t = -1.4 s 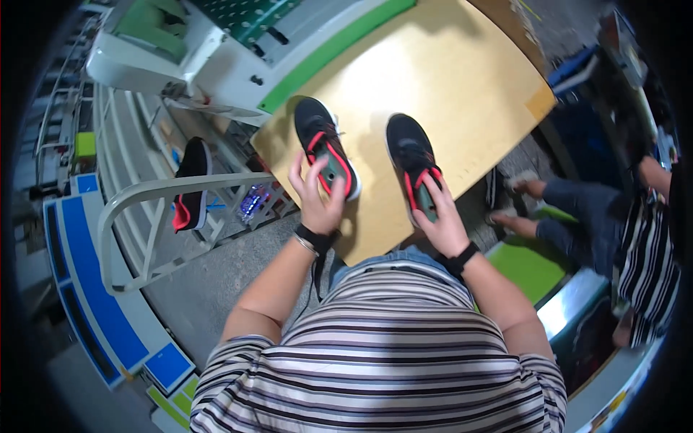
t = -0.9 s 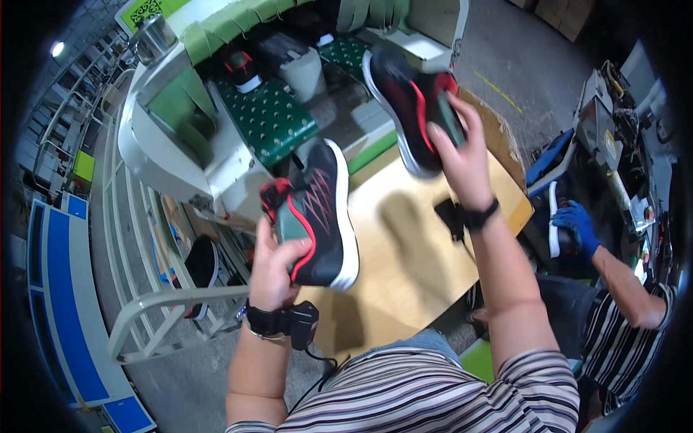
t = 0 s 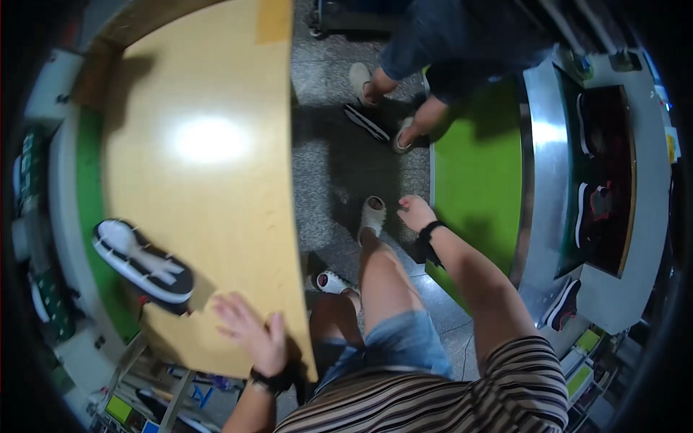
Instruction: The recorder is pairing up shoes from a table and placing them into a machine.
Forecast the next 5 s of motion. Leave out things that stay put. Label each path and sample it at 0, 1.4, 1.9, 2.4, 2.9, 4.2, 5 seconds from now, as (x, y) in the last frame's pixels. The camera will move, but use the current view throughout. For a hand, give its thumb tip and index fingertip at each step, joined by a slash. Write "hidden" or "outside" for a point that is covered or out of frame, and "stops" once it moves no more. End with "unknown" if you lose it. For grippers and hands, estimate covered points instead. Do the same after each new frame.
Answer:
black sneaker with red collar: (144, 266) (144, 266) (144, 266) (144, 266) (159, 253) (211, 323) (214, 309)
black sneaker with red collar: (367, 122) (402, 329) (241, 400) (225, 377) (228, 381) (215, 375) (217, 355)
left hand: (276, 315)/(230, 297) (302, 337)/(254, 316) outside/(236, 421) (237, 410)/(219, 409) (252, 407)/(224, 403) (222, 411)/(209, 408) (221, 385)/(187, 381)
right hand: (398, 209)/(400, 202) (421, 324)/(412, 315) outside (278, 419)/(255, 403) (200, 330)/(136, 313) (215, 375)/(209, 367) (199, 343)/(200, 330)

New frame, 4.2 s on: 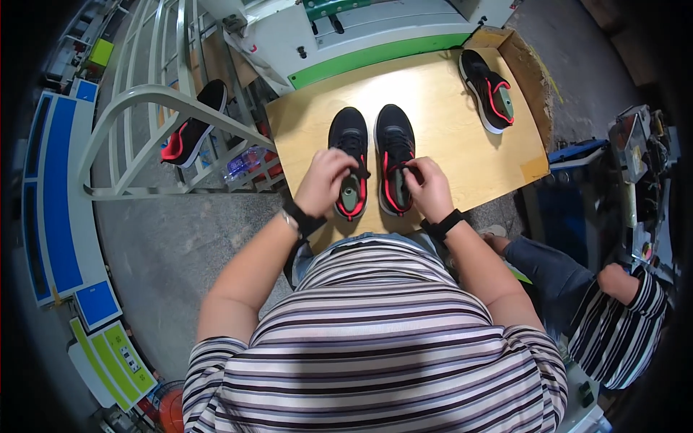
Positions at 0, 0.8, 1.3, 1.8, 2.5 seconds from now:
black sneaker with red collar: (395, 157) (394, 155) (398, 154) outside outside
black sneaker with red collar: (349, 160) (348, 158) (351, 152) outside outside
black sneaker with red collar: (486, 91) (486, 91) (486, 91) (486, 91) (479, 78)
black sneaker with red collar: hidden hidden (488, 99) (488, 99) (419, 77)
left hand: (345, 171)/(353, 161) (355, 167)/(344, 135) (359, 176)/(337, 135) outside (413, 105)/(395, 91)
right hand: (406, 171)/(409, 166) (403, 154)/(414, 155) (403, 179)/(424, 144) outside (472, 114)/(489, 101)

